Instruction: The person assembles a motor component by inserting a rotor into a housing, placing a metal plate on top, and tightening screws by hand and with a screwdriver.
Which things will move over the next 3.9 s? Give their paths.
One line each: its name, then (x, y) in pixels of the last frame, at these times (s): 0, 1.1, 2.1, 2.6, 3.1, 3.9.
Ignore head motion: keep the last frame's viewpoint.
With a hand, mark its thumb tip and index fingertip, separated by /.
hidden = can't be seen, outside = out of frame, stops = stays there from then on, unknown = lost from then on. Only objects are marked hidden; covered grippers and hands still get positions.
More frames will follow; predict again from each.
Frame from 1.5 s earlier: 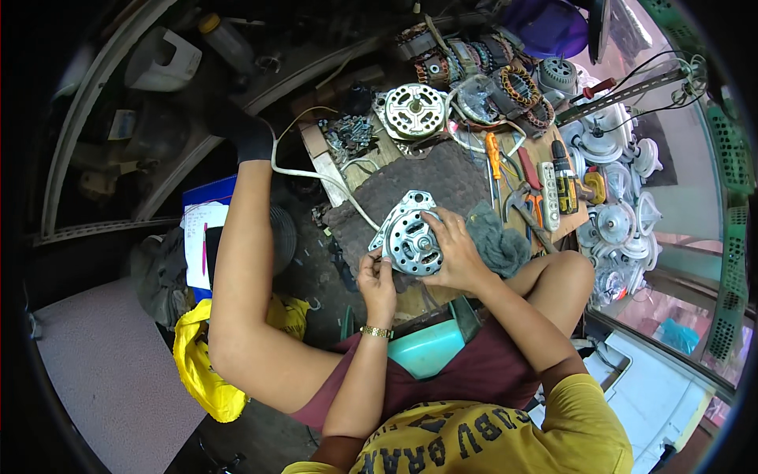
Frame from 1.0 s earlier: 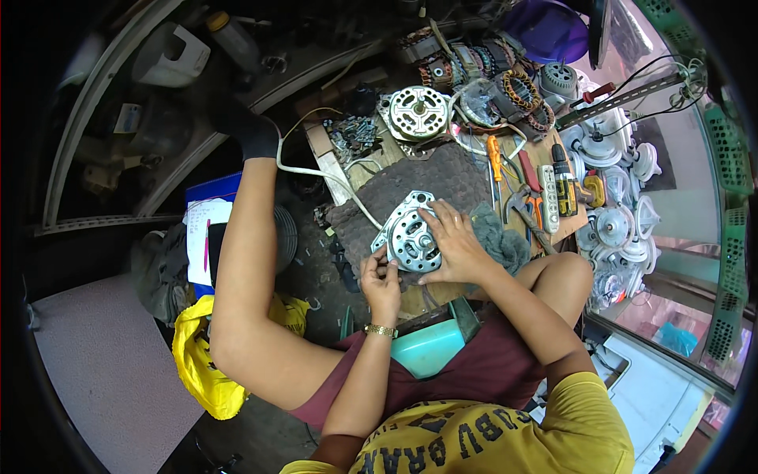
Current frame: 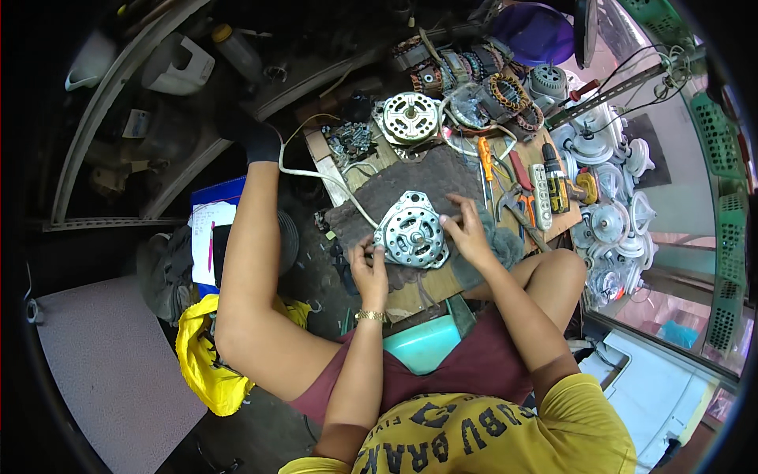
grey-green rag: (500, 239) (500, 239) (500, 239) (477, 246) (429, 212) (506, 177)
left hand: (382, 248)/(373, 240) (400, 255)/(382, 240) (407, 253)/(384, 236) (408, 249)/(383, 230) (405, 258)/(374, 232) (414, 252)/(384, 231)
right hand: (434, 228)/(443, 201) (428, 240)/(438, 222) (415, 226)/(415, 248) (490, 249)/(495, 237) (437, 238)/(438, 222) (424, 245)/(423, 233)

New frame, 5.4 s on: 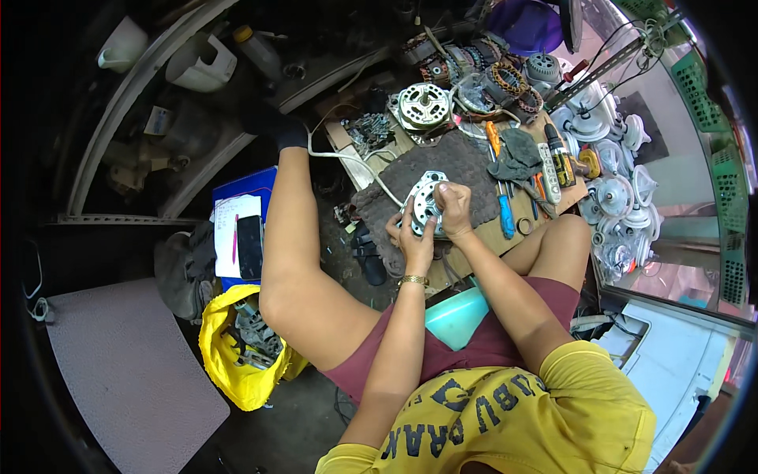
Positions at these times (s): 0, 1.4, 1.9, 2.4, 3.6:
silver motor with white cord: (429, 203) (425, 218) (430, 211) (426, 205) (426, 203)
left hand: (433, 222)/(410, 201) (430, 222)/(399, 205) (419, 220)/(392, 216) (417, 219)/(390, 210) (425, 214)/(393, 199)
right hand: (441, 185)/(444, 207) (404, 175)/(413, 160) (445, 186)/(445, 191) (441, 195)/(450, 195) (439, 184)/(443, 208)

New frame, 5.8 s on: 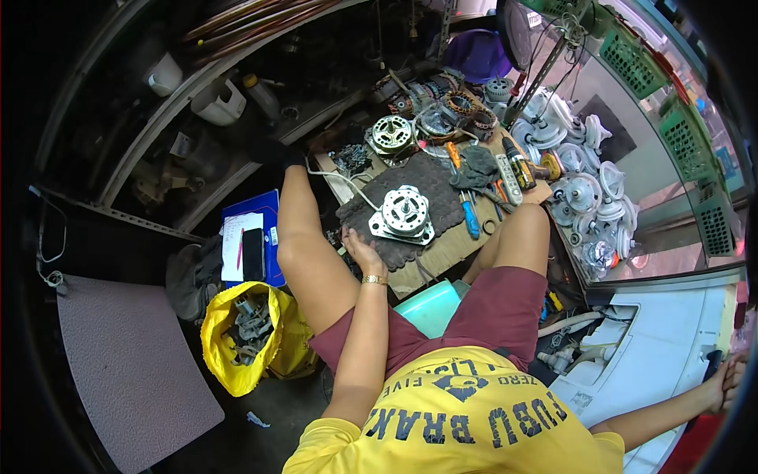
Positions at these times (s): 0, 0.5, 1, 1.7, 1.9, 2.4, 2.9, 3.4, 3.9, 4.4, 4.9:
silver motor with white cord: (403, 214) (403, 214) (403, 214) (403, 214) (403, 214) (408, 216) (416, 215) stops
handful of bolts and nuts: hidden hidden hidden (428, 154) (415, 163) (409, 172) stops
left hand: (351, 231)/(346, 227) (349, 231)/(350, 223) (352, 229)/(356, 221) (352, 233)/(357, 227) (386, 196)/(376, 190) (391, 206)/(387, 206) (411, 218)/(393, 206) (412, 221)/(392, 206) (412, 224)/(394, 207) (411, 222)/(397, 205) (411, 224)/(399, 202)

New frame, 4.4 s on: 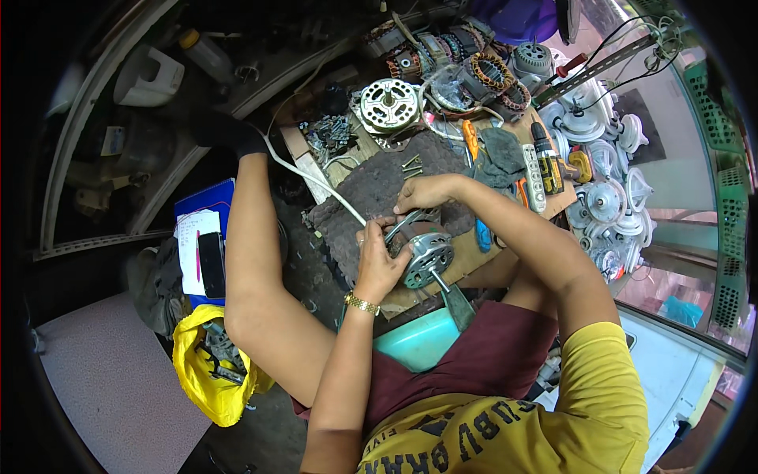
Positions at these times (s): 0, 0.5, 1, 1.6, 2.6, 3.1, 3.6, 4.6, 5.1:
silver motor with white cord: (420, 250) (422, 250) (422, 250) (420, 245) (401, 229) stops
handful of bolts and nuts: (411, 165) (411, 165) (411, 165) hidden hidden (382, 148) (387, 148) hidden hidden
left hand: (409, 247)/(391, 222) (408, 248)/(394, 217) (410, 243)/(390, 217) (406, 234)/(388, 211) (380, 189)/(391, 181) (387, 195)/(399, 187) (395, 190)/(403, 183) (428, 179)/(430, 169) (434, 194)/(439, 191)
right hand: (394, 214)/(403, 220) (400, 218)/(405, 220) (397, 221)/(398, 218) (399, 166)/(395, 164) (542, 162)/(530, 162) unknown

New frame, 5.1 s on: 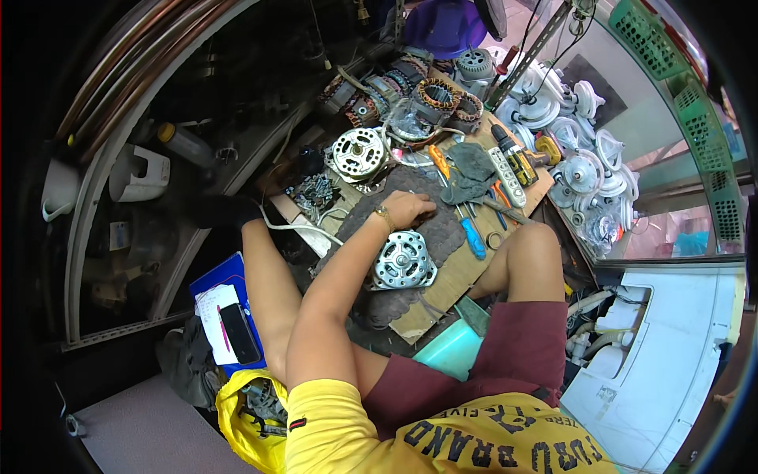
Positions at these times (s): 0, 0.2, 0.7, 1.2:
left hand: (419, 221)/(423, 217) (418, 222)/(422, 220) (404, 211)/(408, 203) (406, 228)/(388, 236)
right hand: (695, 300)/(697, 286) (696, 298)/(698, 284) (702, 299)/(706, 282) (718, 262)/(729, 238)

